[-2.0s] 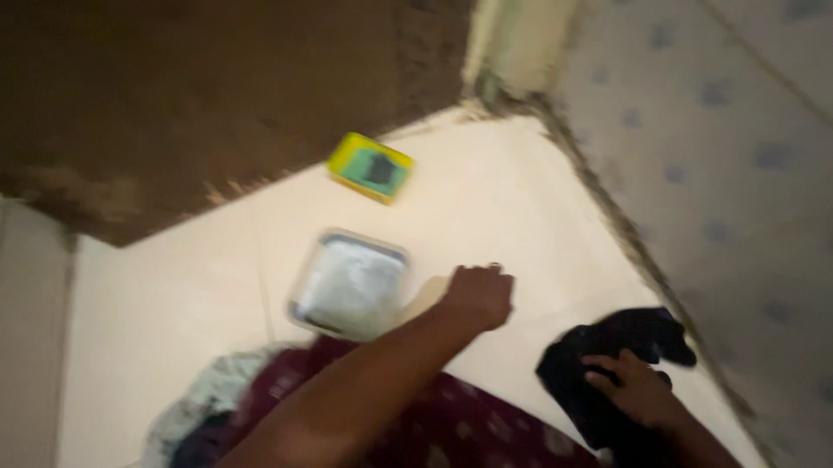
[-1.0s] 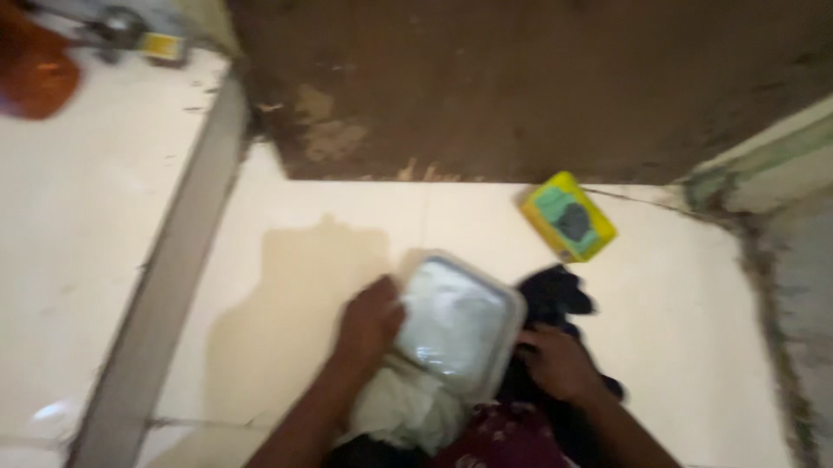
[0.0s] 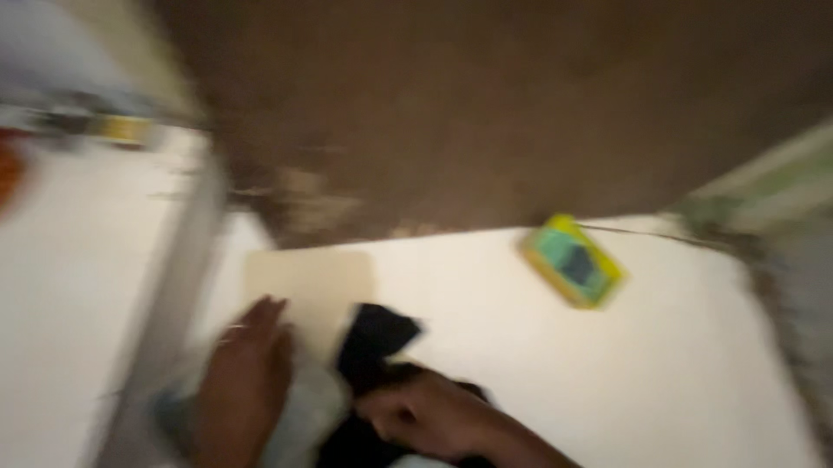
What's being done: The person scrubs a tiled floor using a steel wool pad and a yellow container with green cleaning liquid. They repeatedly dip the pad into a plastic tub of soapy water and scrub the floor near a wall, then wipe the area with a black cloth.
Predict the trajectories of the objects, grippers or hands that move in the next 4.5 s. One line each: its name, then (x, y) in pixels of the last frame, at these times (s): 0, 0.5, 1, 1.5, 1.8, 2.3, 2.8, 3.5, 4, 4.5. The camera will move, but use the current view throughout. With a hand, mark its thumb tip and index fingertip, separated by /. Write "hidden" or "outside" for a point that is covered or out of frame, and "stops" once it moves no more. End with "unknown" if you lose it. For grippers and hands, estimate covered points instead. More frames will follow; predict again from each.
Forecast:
yellow soap container: (571, 263) (605, 297) (553, 346) (495, 366) (489, 367) (299, 379) (301, 399) (312, 401) stops
clear plastic tub: (260, 409) (179, 340) (179, 340) (179, 340) (179, 340) (179, 340) (179, 340) (265, 302) (241, 306) (249, 314)
black cloth: (384, 377) (420, 396) (401, 356) (272, 407) outside (168, 409) (213, 410) stops
steel wool pad: (579, 265) (579, 265) (545, 340) (486, 330) (480, 317) (322, 344) (312, 381) (320, 370) stops
brown and pale green door: (469, 110) (469, 110) (469, 110) (469, 110) (469, 110) (469, 110) (469, 110) (530, 18) outside outside
left hand: (289, 334)/(284, 301) (555, 322)/(526, 289) (474, 382)/(457, 317) (349, 437)/(354, 410) outside (149, 388)/(126, 360) (186, 70)/(116, 15) outside outside outside
right hand: (389, 420)/(373, 406) (587, 351)/(594, 335) (553, 380)/(561, 382) (525, 376)/(544, 375) (499, 367)/(522, 361) (378, 369)/(388, 353) (371, 356)/(359, 348) (328, 297)/(341, 265) (319, 312)/(315, 288) (323, 347)/(319, 310)

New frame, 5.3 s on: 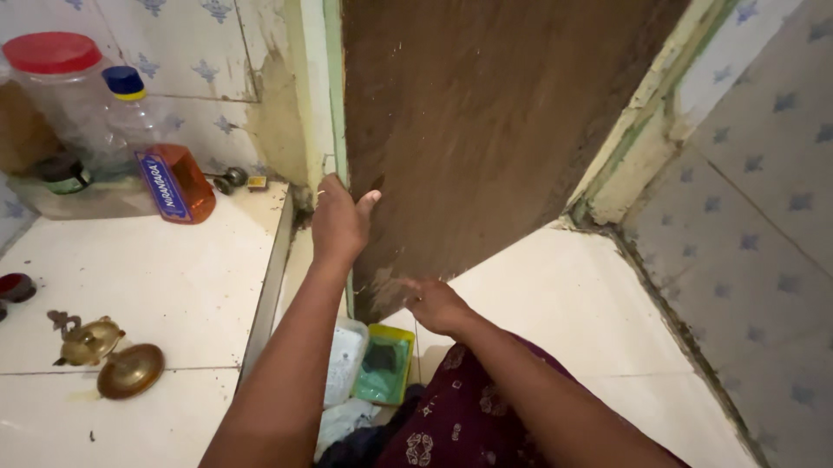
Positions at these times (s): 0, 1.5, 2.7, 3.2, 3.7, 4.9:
yellow soap container: (383, 365) (455, 408) outside outside outside outside
steel wool pad: (380, 356) (453, 400) outside outside outside outside
brown and pale green door: (482, 137) (463, 207) (578, 147) (748, 129) outside outside
left hand: (377, 193)/(339, 183) (445, 347)/(422, 329) (459, 319)/(448, 296) (600, 368)/(594, 294) (696, 402)/(717, 326) outside
right hand: (402, 304)/(395, 283) (481, 378)/(479, 374) outside outside outside outside

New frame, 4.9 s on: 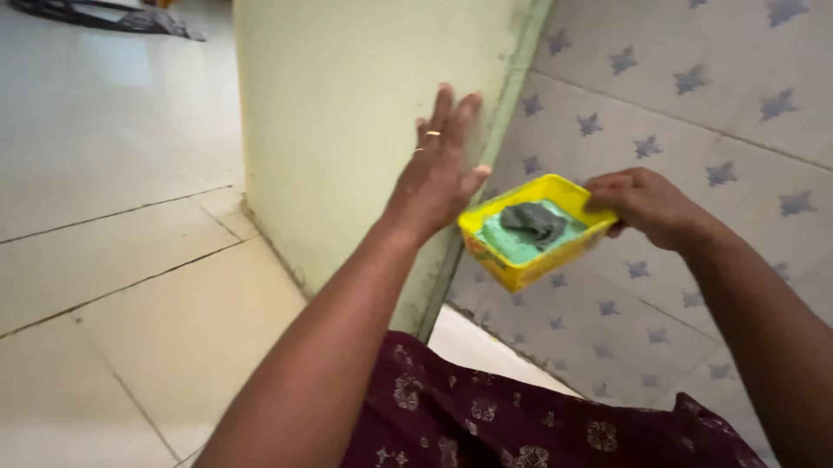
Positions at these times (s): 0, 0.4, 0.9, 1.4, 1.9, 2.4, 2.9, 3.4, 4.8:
yellow soap container: (535, 230) (548, 230) (492, 261) (376, 313) (359, 333) (347, 322) (331, 346) (331, 346) (189, 308)
clear plastic tub: outside outside outside outside outside outside outside outside (69, 348)
steel wool pad: (532, 222) (544, 225) (492, 261) (385, 321) (364, 338) (355, 329) hidden hidden (199, 315)
brown and pale green door: (377, 149) (367, 120) (429, 95) (426, 136) (426, 136) (435, 181) (360, 212) stops
left hand: (484, 168)/(472, 89) (495, 165)/(488, 94) (432, 227)/(452, 203) (359, 289)/(358, 297) (337, 319)/(346, 319) (332, 313)/(338, 300) (329, 296)/(328, 289) outside (10, 377)/(1, 388)
right hand: (578, 196)/(568, 205) (600, 202)/(591, 203) (526, 244)/(527, 251) (408, 299)/(408, 297) (394, 317)/(395, 313) (405, 311)/(405, 307) (374, 309)/(380, 308) (213, 329)/(206, 322) (216, 308)/(219, 297)

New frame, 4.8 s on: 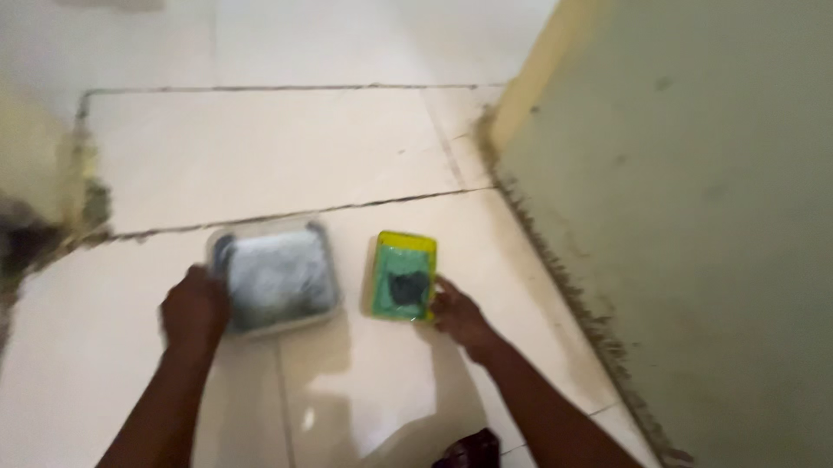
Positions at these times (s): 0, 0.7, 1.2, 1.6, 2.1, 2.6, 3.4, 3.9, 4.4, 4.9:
yellow soap container: (404, 277) (413, 252) (413, 252) (413, 252) (413, 252) (413, 252) (413, 252) (413, 252) (420, 223) (455, 189)
clear plastic tub: (275, 277) (298, 257) stops
steel wool pad: (407, 287) (411, 256) (411, 256) (411, 256) (410, 271) (417, 247) (494, 250) (537, 251) (493, 255) (485, 225)
left hand: (213, 280)/(202, 285) outside outside/(214, 465) outside/(294, 402) (379, 309)/(368, 296) (294, 248)/(288, 253) (500, 248)/(504, 233) (477, 318)/(469, 285) (451, 276)/(440, 245) (436, 270)/(436, 236)
right hand: (440, 307)/(443, 282) outside outside (561, 254)/(562, 253) (436, 276)/(432, 267) (406, 234)/(412, 241) (494, 232)/(481, 230) (524, 261)/(524, 252) (497, 256)/(495, 245) (481, 244)/(493, 221)

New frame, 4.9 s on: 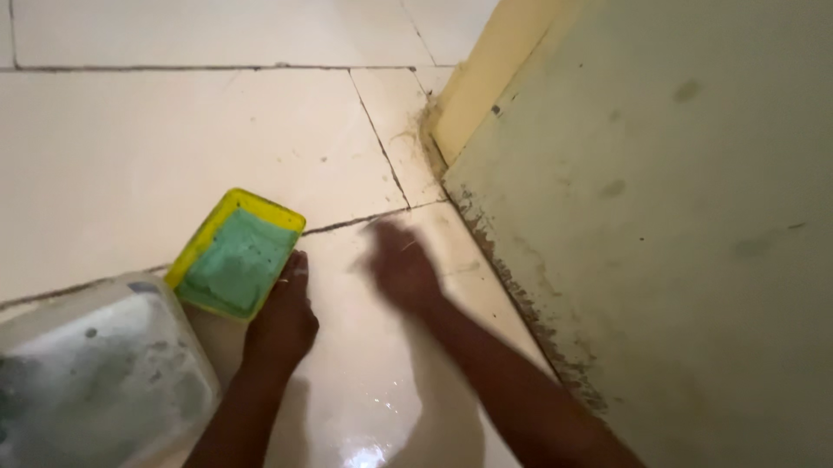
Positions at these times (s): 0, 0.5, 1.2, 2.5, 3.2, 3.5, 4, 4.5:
steel wool pad: (379, 230) (421, 222) (434, 297) (414, 361) (417, 322) (440, 282) (357, 286) (381, 232)
left hand: (302, 305)/(303, 258) (306, 314)/(313, 271) (358, 321)/(342, 288) (390, 328)/(378, 292) (382, 326)/(374, 288) (380, 320)/(368, 285) (344, 279)/(332, 259) (318, 269)/(319, 253)
right hand: (367, 262)/(383, 231) (388, 257)/(408, 224) (420, 344)/(434, 298) (418, 421)/(429, 360) (422, 354)/(439, 311) (423, 320)/(438, 281) (386, 317)/(382, 281) (371, 267)/(376, 230)

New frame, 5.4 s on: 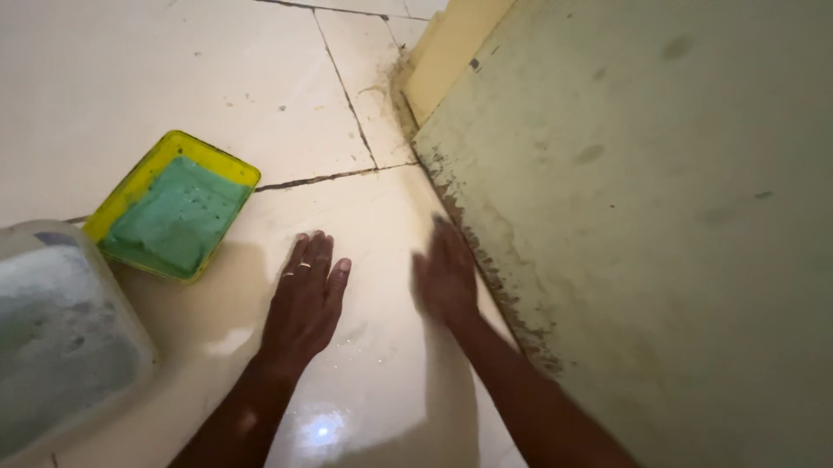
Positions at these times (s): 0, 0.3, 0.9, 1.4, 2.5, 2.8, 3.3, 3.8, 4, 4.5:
steel wool pad: (439, 224) (534, 362) (350, 360) (90, 322) hidden hidden hidden outside outside hidden
left hand: (343, 266)/(326, 239) (355, 273)/(338, 246) (345, 290)/(343, 269) (125, 214)/(93, 214) outside outside outside outside outside outside
right hand: (419, 263)/(443, 227) (444, 363)/(489, 337) (391, 364)/(400, 334) (193, 298)/(178, 272) outside outside outside outside outside outside

